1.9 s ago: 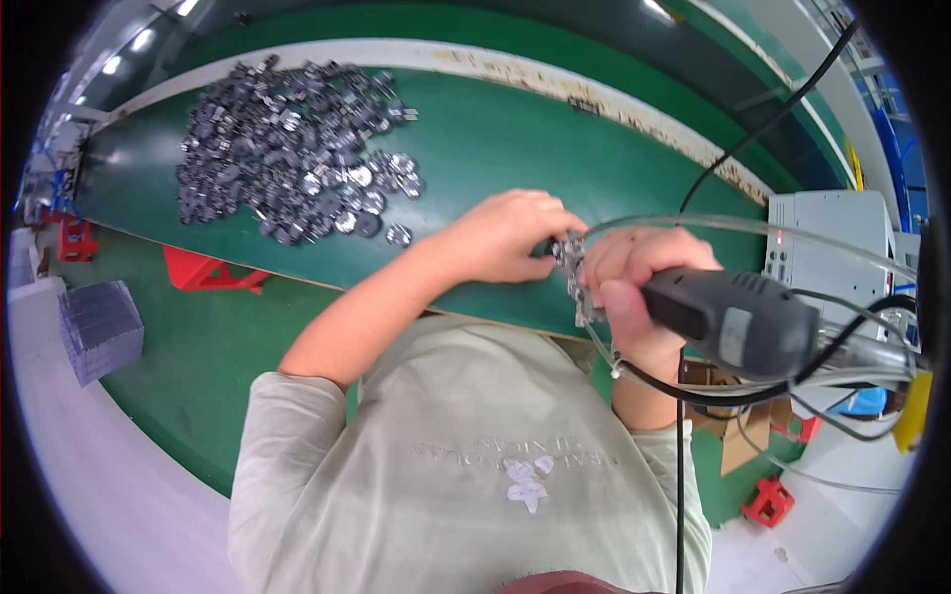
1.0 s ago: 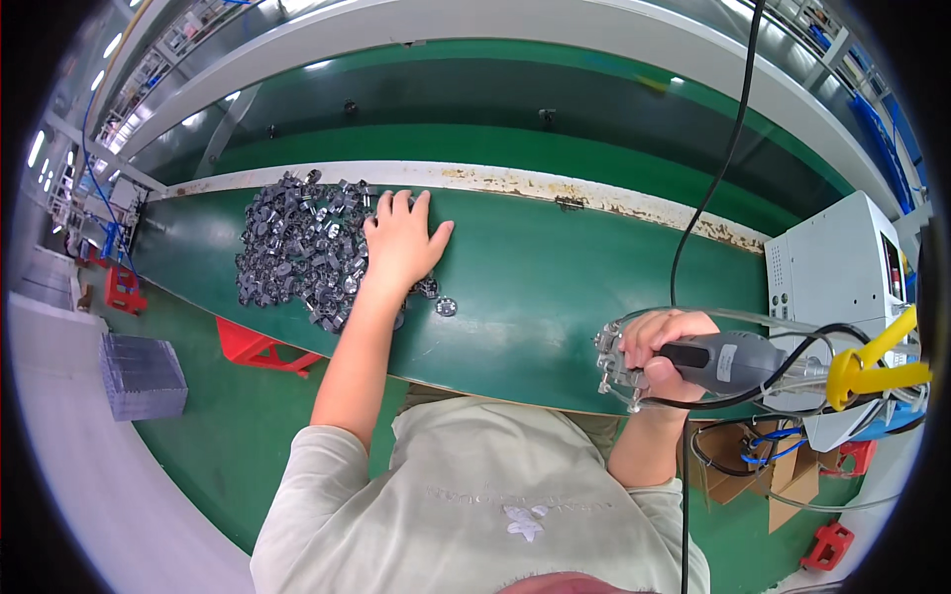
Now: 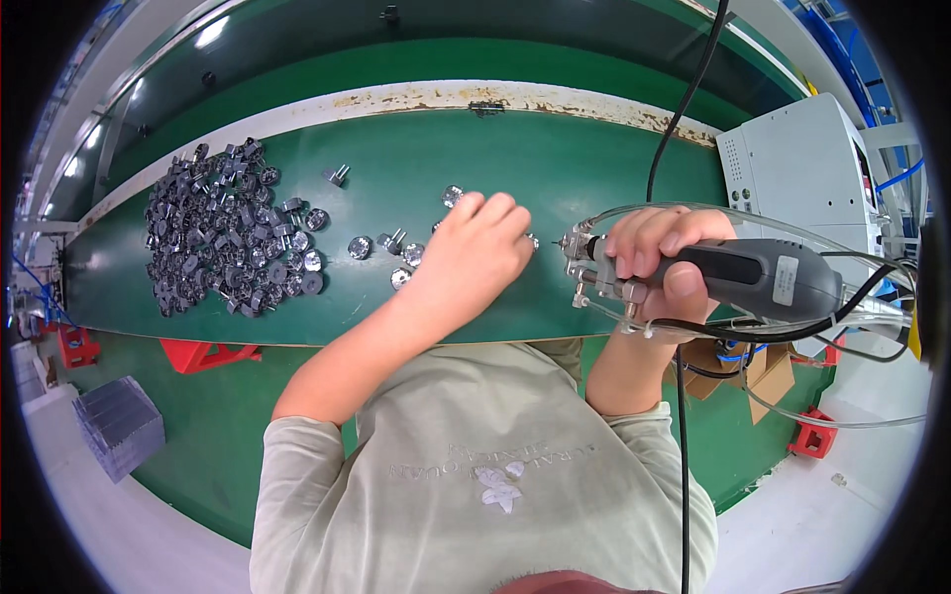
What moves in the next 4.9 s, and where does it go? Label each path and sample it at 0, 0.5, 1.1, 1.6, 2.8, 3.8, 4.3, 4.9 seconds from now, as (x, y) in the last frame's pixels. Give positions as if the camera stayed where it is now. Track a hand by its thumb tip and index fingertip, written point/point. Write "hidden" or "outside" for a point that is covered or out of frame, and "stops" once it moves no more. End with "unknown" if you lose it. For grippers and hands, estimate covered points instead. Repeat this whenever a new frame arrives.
gray electric screwdriver: (728, 273) (733, 285) (712, 280) (703, 281) (719, 300) (689, 289) (678, 289) (782, 315)
small black round plug: (530, 242) (547, 257) (522, 258) (511, 254) (504, 276) (494, 269) (490, 269) (483, 205)
left hand: (512, 266)/(514, 251) (527, 274)/(555, 229) (519, 274)/(527, 249) (522, 273)/(526, 250) (517, 270)/(520, 250) (516, 271)/(521, 251) (516, 273)/(519, 253) (491, 199)/(483, 178)
right hand: (657, 278)/(675, 242) (662, 289)/(673, 253) (631, 289)/(657, 252) (647, 289)/(646, 250) (654, 311)/(662, 273) (623, 301)/(623, 267) (595, 292)/(607, 270) (737, 340)/(723, 269)

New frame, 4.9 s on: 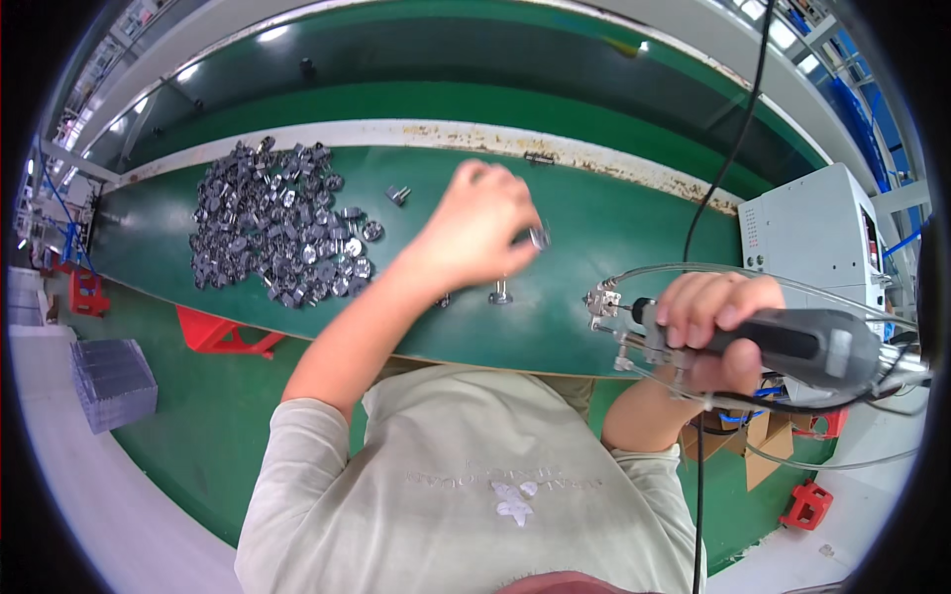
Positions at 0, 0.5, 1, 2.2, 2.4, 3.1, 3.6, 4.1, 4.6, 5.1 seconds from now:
gray electric screwdriver: (770, 342) (735, 318) (734, 317) (710, 310) (706, 307) (707, 303) (707, 315) (691, 310) (706, 313) (712, 293)
small black round plug: (538, 238) (345, 91) stops
small black round plug: hidden (539, 244) (560, 277) (552, 276) (550, 275) (551, 284) (547, 286) (543, 282) (545, 290) (517, 171)
left hand: (531, 241)/(526, 221) (520, 261)/(526, 226) (543, 281)/(552, 269) (540, 306)/(543, 282) (539, 304)/(544, 281) (540, 301)/(542, 283) (536, 302)/(547, 284) (537, 300)/(547, 285) (535, 303)/(541, 287) (495, 131)/(496, 97)
right hand: (731, 359)/(723, 306) (664, 317)/(688, 294) (685, 325)/(694, 296) (637, 314)/(664, 289) (631, 311)/(660, 286) (615, 299)/(649, 286) (634, 313)/(658, 296) (621, 309)/(633, 296) (622, 318)/(645, 301) (640, 294)/(669, 280)

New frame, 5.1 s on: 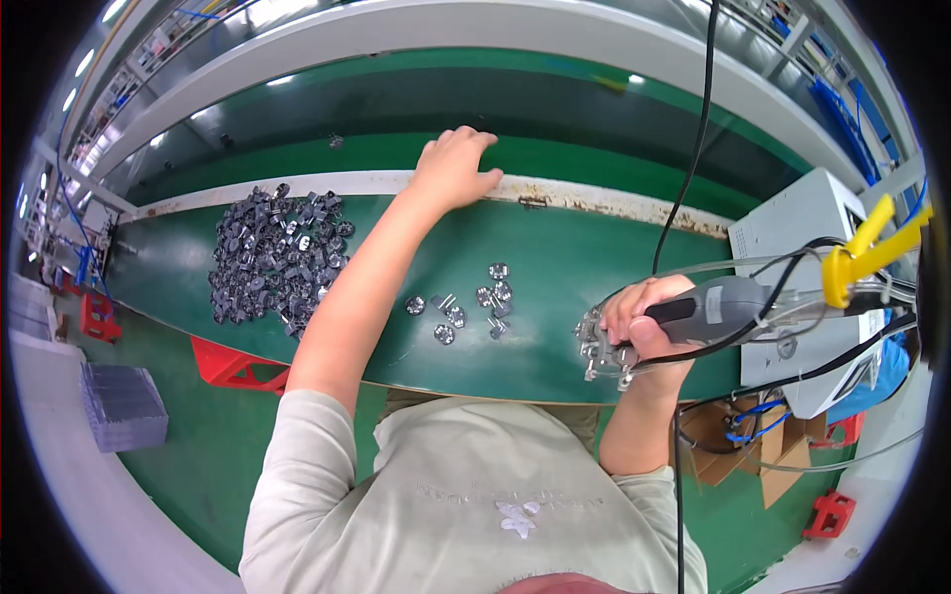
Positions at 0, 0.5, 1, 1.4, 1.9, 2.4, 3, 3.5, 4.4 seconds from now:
gray electric screwdriver: (688, 313) (695, 328) (702, 331) (691, 326) (681, 317) (656, 312) (676, 326) (663, 324) (717, 357)
small black round plug: (421, 221) (332, 140) stops
small black round plug: (498, 270) (537, 293) (543, 321) (543, 321) (544, 321) (542, 322) (537, 322) (532, 317) hidden
left hand: (491, 178)/(490, 146) (530, 303)/(542, 284) (536, 329)/(553, 302) (537, 337)/(542, 314) (533, 332)/(543, 317) (538, 334)/(540, 319) (538, 334)/(547, 316) (537, 332)/(546, 315) (518, 276)/(514, 273)
right hand: (620, 321)/(647, 306) (624, 336)/(655, 317) (633, 337)/(657, 316) (636, 338)/(652, 313) (626, 323)/(641, 306) (578, 301)/(598, 309) (613, 327)/(635, 317) (595, 328)/(621, 314) (674, 386)/(673, 330)

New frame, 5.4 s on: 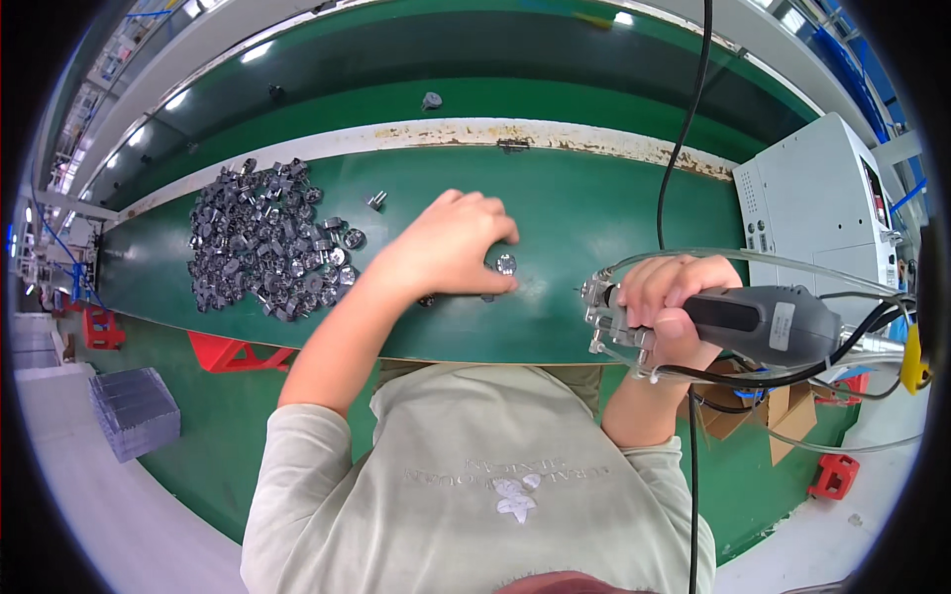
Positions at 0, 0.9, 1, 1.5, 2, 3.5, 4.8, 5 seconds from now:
gray electric screwdriver: (728, 316) (692, 280) (691, 276) (676, 269) (671, 270) (671, 275) (715, 276) (711, 295)
small black round plug: (505, 264) (532, 275) (533, 273) (533, 275) (532, 273) (529, 271) (480, 70) (480, 70)
left hand: (506, 265)/(509, 233) (523, 287)/(531, 263) (523, 288)/(529, 265) (524, 288)/(529, 267) (525, 287)/(529, 267) (524, 284)/(531, 265) (490, 157)/(480, 121) (457, 205)/(455, 173)
right hand: (631, 318)/(674, 294) (622, 287)/(640, 264) (620, 282)/(639, 259) (605, 278)/(626, 256) (606, 286)/(625, 256) (606, 292)/(618, 259) (631, 282)/(663, 258) (644, 300)/(668, 277)

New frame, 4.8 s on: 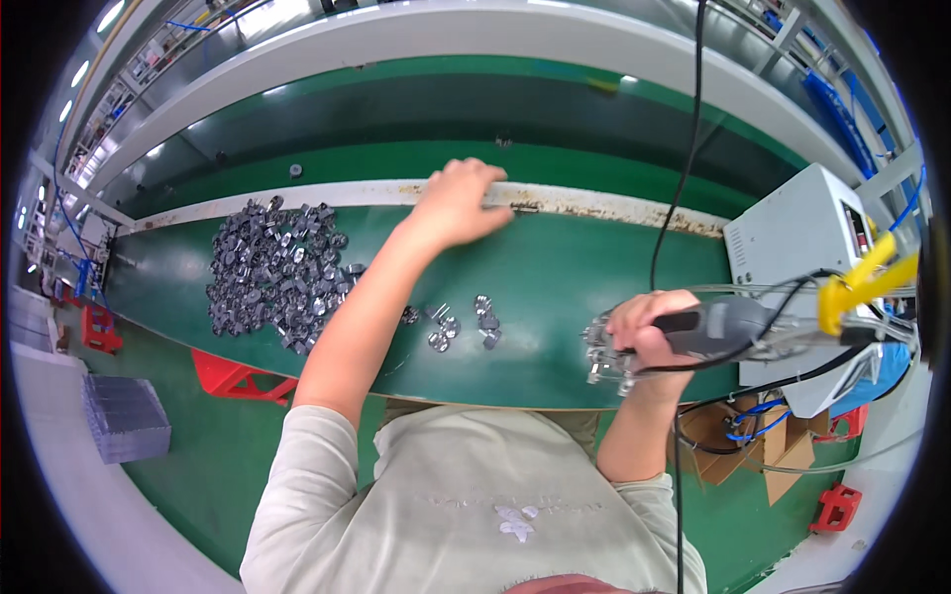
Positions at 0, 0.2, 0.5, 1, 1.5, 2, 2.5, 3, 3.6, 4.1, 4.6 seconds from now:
gray electric screwdriver: (698, 327) (696, 343) (672, 341) (673, 347) (696, 339) (699, 331) (695, 326) (679, 335) (684, 340) (671, 324) (656, 312)
small black round plug: (483, 303) (483, 303) (483, 303) (483, 303) (483, 303) (507, 298) (525, 298) (523, 313) (523, 313) (531, 321) (531, 321)
left hand: (503, 220)/(496, 185) (472, 263)/(472, 232) (302, 158)/(295, 158) (299, 143)/(279, 148) (470, 305)/(494, 281) (509, 314)/(502, 289) (518, 308)/(529, 293) (530, 334)/(536, 316) (526, 325)/(528, 299) (525, 335)/(532, 312) (526, 336)/(532, 314)
right hand: (626, 334)/(655, 314) (637, 350)/(659, 330) (620, 354)/(644, 334) (614, 356)/(640, 335) (682, 351)/(679, 323) (657, 338)/(662, 321) (668, 348)/(658, 315) (664, 378)/(644, 326) (664, 384)/(647, 328) (615, 338)/(630, 312) (599, 320)/(619, 303)

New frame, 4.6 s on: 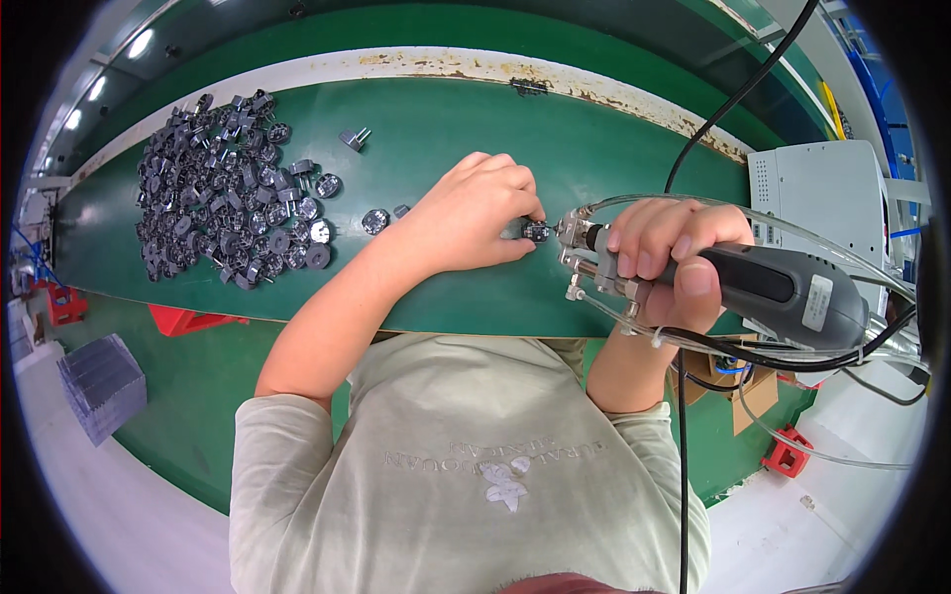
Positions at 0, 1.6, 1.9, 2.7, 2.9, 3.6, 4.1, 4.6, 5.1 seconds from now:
gray electric screwdriver: (746, 278) (737, 275) (735, 273) (751, 288) (740, 282) (729, 281) (721, 276) (780, 280) (786, 304)
small black round plug: (535, 230) (531, 229) (530, 231) (532, 236) (529, 235) (526, 233) (514, 243) (485, 122) outside
left hand: (526, 246)/(533, 218) (528, 244)/(532, 220) (527, 245)/(531, 221) (522, 242)/(531, 221) (523, 242)/(533, 220) (523, 242)/(532, 220) (520, 235)/(527, 216) (482, 64)/(483, 21) (514, 245)/(531, 226)
right hand: (674, 273)/(688, 244) (693, 287)/(687, 246) (693, 277)/(679, 244) (658, 278)/(684, 255) (650, 277)/(671, 252) (623, 272)/(654, 251) (625, 288)/(651, 260) (739, 281)/(727, 246) (760, 322)/(736, 266)

